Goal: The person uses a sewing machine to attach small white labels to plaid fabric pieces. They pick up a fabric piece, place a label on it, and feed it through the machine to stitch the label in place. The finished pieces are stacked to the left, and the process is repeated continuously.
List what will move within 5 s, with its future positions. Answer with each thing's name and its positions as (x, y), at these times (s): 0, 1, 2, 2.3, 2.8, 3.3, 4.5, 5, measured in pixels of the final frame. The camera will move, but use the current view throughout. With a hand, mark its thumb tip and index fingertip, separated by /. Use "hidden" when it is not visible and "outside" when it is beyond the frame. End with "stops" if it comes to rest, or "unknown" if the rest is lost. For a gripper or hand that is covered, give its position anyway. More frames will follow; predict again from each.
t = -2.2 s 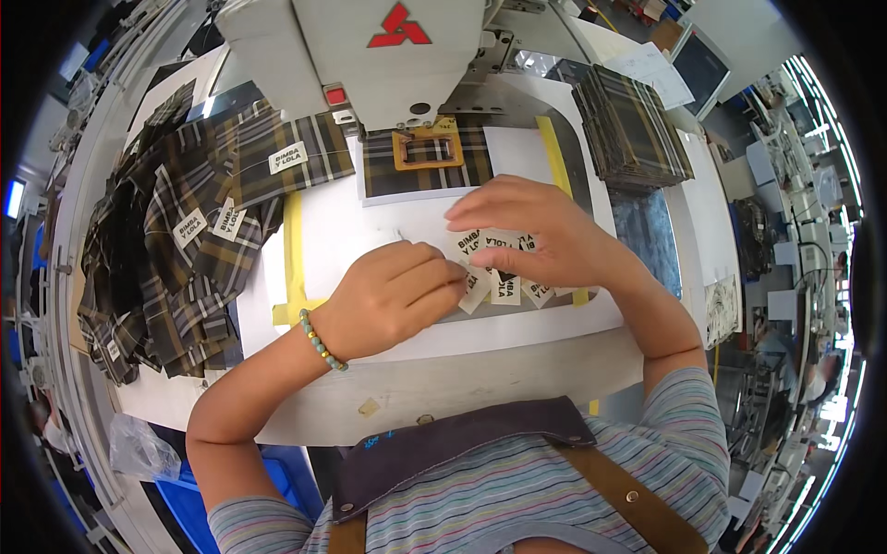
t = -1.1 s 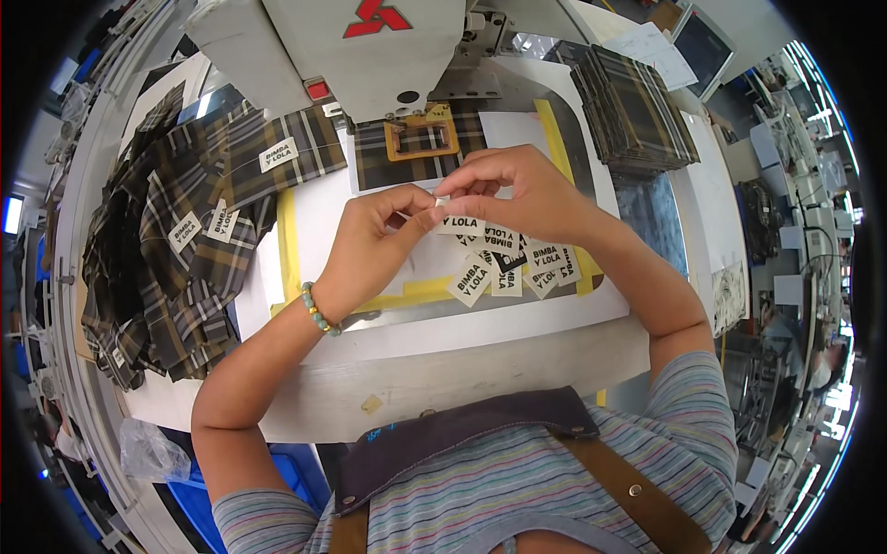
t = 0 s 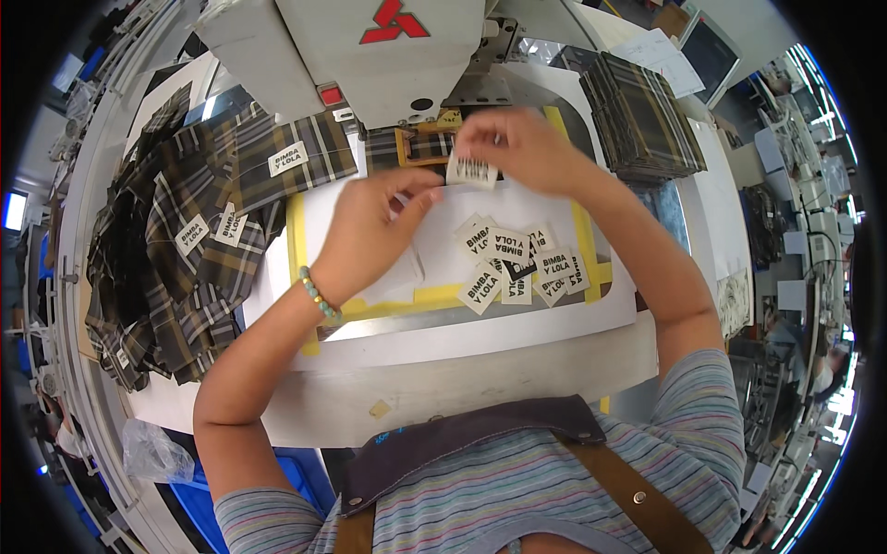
white BIMBA Y LOLA label: (473, 169) (434, 144) (435, 145) (433, 144) (435, 143) (433, 147) stops
left hand: (436, 197)/(429, 195) (416, 197)/(423, 158) (417, 199)/(415, 155) (417, 198)/(415, 156) (416, 197)/(414, 155) (412, 195)/(413, 159) (386, 196)/(390, 155) (385, 194)/(389, 156)
right hand: (459, 159)/(459, 159) (473, 169)/(462, 153) (461, 182)/(458, 151) (459, 185)/(460, 154) (466, 174)/(467, 149) (458, 186)/(455, 153) (438, 182)/(427, 156) (437, 182)/(427, 157)

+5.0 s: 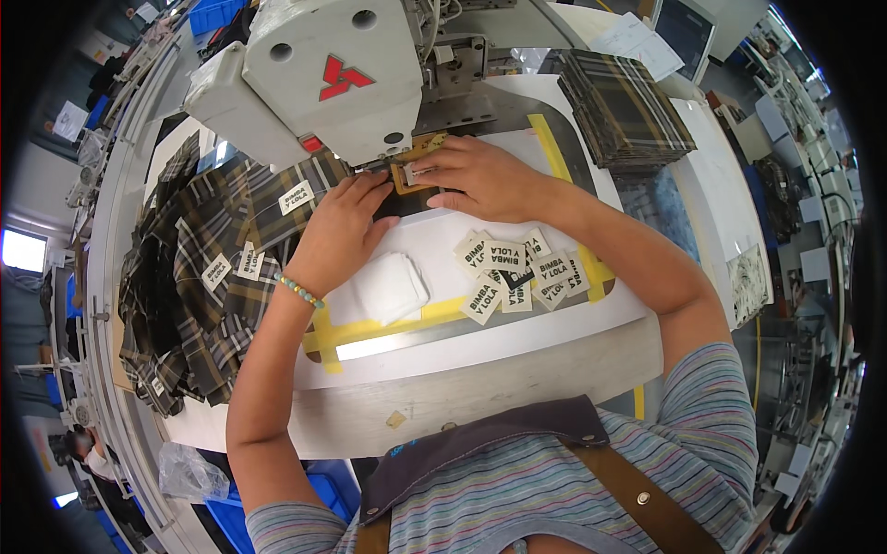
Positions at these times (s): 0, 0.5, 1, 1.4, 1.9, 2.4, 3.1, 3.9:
white BIMBA Y LOLA label: (417, 172) (418, 157) (416, 158) (416, 158) (403, 172) (402, 175) (288, 206) (288, 206)
plaid fabric piece: (414, 187) (408, 171) (422, 163) (414, 172) (409, 182) (409, 184) (394, 170) (419, 176)
left hand: (388, 221)/(388, 185) (366, 231)/(370, 192) (345, 224)/(349, 190) (380, 219)/(385, 182) (392, 212)/(402, 180) (395, 212)/(405, 179) (356, 195)/(355, 168) (378, 195)/(361, 186)
right hand: (433, 204)/(423, 181) (427, 184)/(415, 164) (526, 128)/(515, 116) (525, 128)/(519, 122) (523, 132)/(514, 129) (524, 135)/(517, 130) (477, 167)/(461, 155) (472, 186)/(471, 166)

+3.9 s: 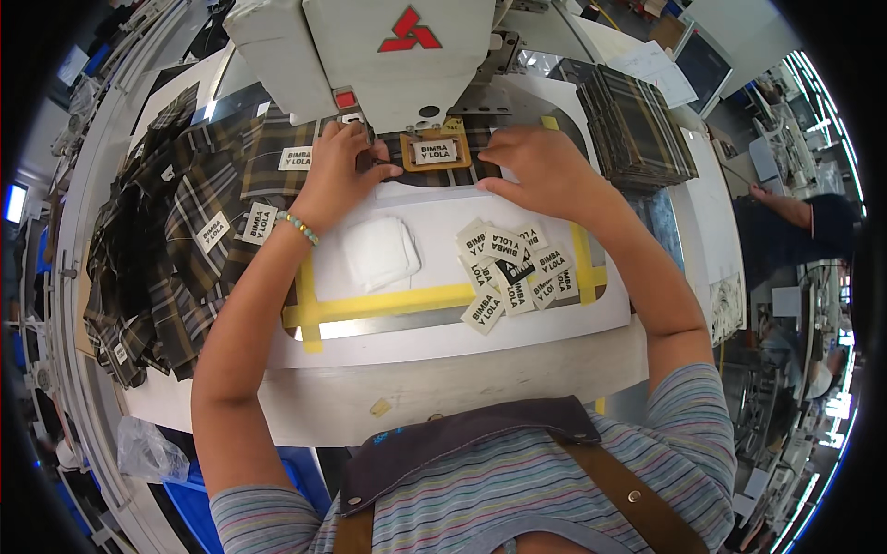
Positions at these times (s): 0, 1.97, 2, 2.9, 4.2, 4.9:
plaid fabric piece: (434, 161) (301, 165) stops
thin white backing sheet: hidden (400, 241) (410, 234) (415, 241) (447, 148) (445, 147)
left hand: (389, 174)/(372, 163) (395, 229)/(392, 202) (393, 222)/(391, 197) (409, 247)/(379, 262) (437, 274)/(440, 216) (446, 248)/(434, 187)
right hand: (487, 178)/(488, 159) (428, 246)/(429, 239) (435, 234)/(437, 225) (434, 223)/(430, 215) (483, 140)/(480, 139) (468, 215)/(464, 170)

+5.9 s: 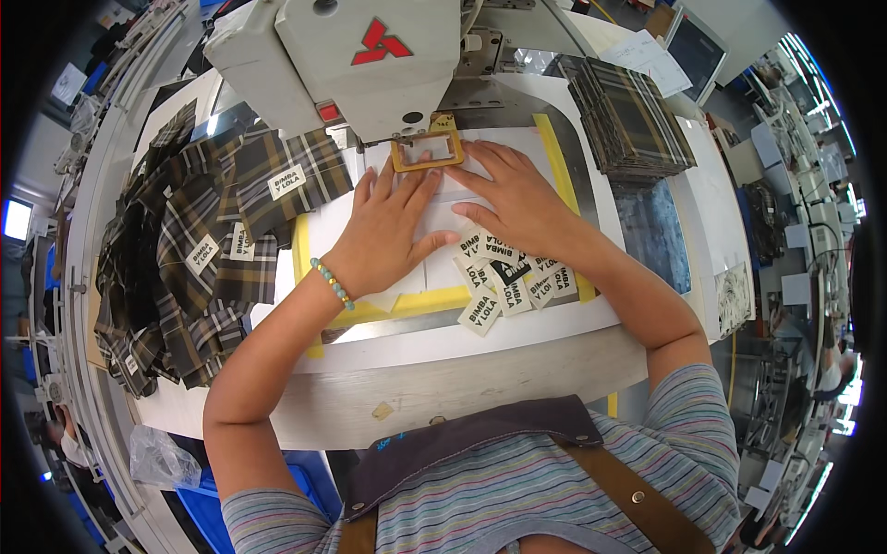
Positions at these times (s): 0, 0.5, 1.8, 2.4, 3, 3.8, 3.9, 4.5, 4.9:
plaid fabric piece: (639, 114) (629, 105) (531, 151) (460, 149) (427, 157) stops
left hand: (450, 238)/(430, 172) (429, 257)/(420, 188) (472, 205)/(496, 184) (407, 212)/(416, 200) (372, 233)/(393, 199) (352, 230)/(374, 180) (352, 235)/(378, 185) (352, 238)/(375, 187) (349, 237)/(377, 196)
right hand: (458, 210)/(452, 170) (612, 141)/(610, 114) (518, 208)/(518, 193) (519, 193)/(512, 186) (496, 217)/(487, 177) (504, 206)/(490, 167) (504, 210)/(489, 171) (502, 219)/(487, 179) (499, 224)/(491, 182)

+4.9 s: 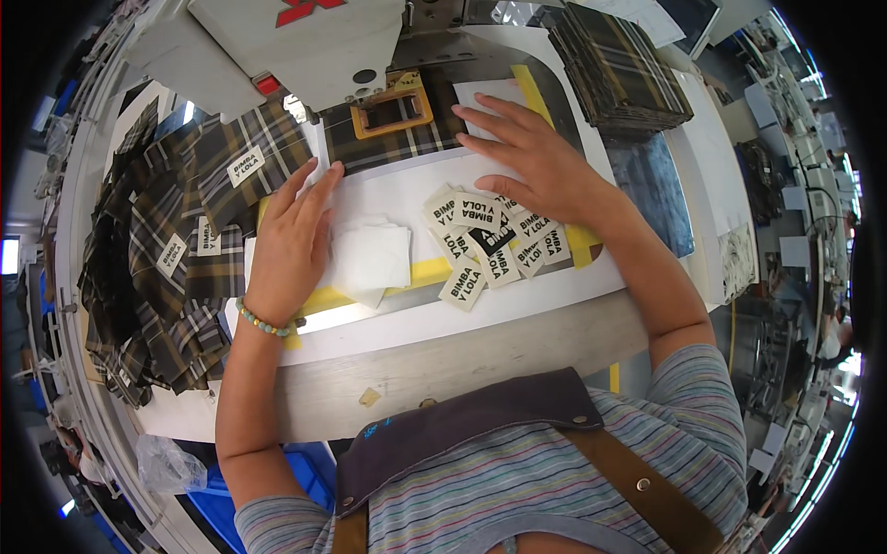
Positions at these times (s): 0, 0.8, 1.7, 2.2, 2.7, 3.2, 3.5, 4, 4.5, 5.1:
white BIMBA Y LOLA label: (477, 211) (477, 210) (444, 216) (405, 115) (396, 119) (397, 118) (396, 117) (388, 121) stops
left hand: (315, 215)/(339, 168) (316, 205)/(329, 168) (416, 222)/(417, 213) (372, 174)/(373, 148) (382, 176)/(383, 134) (381, 175)/(380, 130) (387, 176)/(381, 131) (372, 182)/(368, 135) (361, 182)/(353, 138) (359, 183)/(352, 139)
right hand: (478, 186)/(466, 140) (494, 201)/(490, 181) (451, 211)/(445, 194) (419, 101)/(422, 103) (407, 103)/(407, 98) (413, 105)/(409, 101) (445, 129)/(426, 127) (424, 142)/(393, 131) (422, 132)/(387, 129) (419, 135)/(385, 134)

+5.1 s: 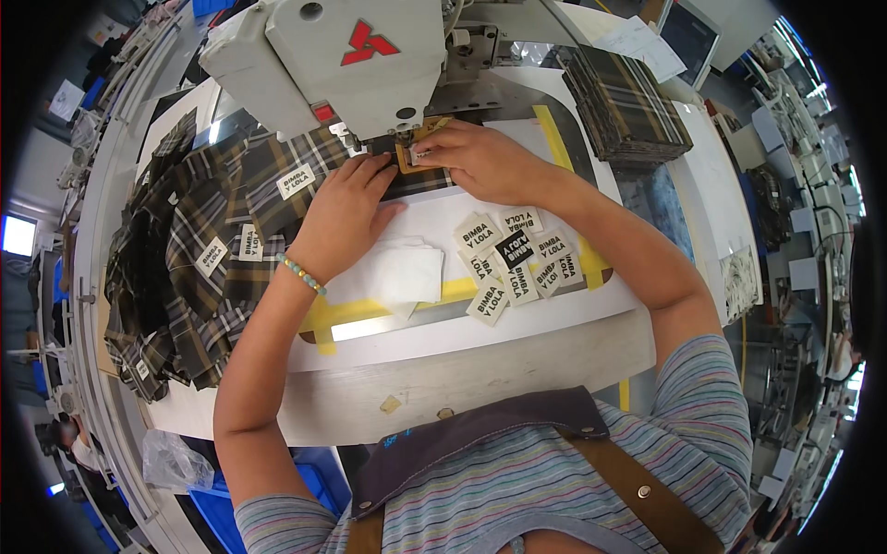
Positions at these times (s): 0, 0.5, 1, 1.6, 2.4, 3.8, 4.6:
plaid fabric piece: (421, 168) (421, 149) (430, 144) (411, 162) (412, 161) (421, 158) (304, 172)
white BIMBA Y LOLA label: (423, 154) (425, 135) (427, 136) (407, 154) (408, 153) (421, 150) (421, 150)
left hand: (395, 207)/(391, 167) (387, 199)/(385, 160) (364, 192)/(367, 156) (397, 197)/(401, 159) (398, 193)/(404, 160) (377, 190)/(362, 168) (260, 220)/(249, 219)
right hand: (451, 167)/(420, 164) (446, 150)/(419, 146) (553, 123)/(538, 107) (546, 125)/(534, 114) (542, 129)/(529, 116) (478, 173)/(478, 159) (477, 207)/(479, 194)

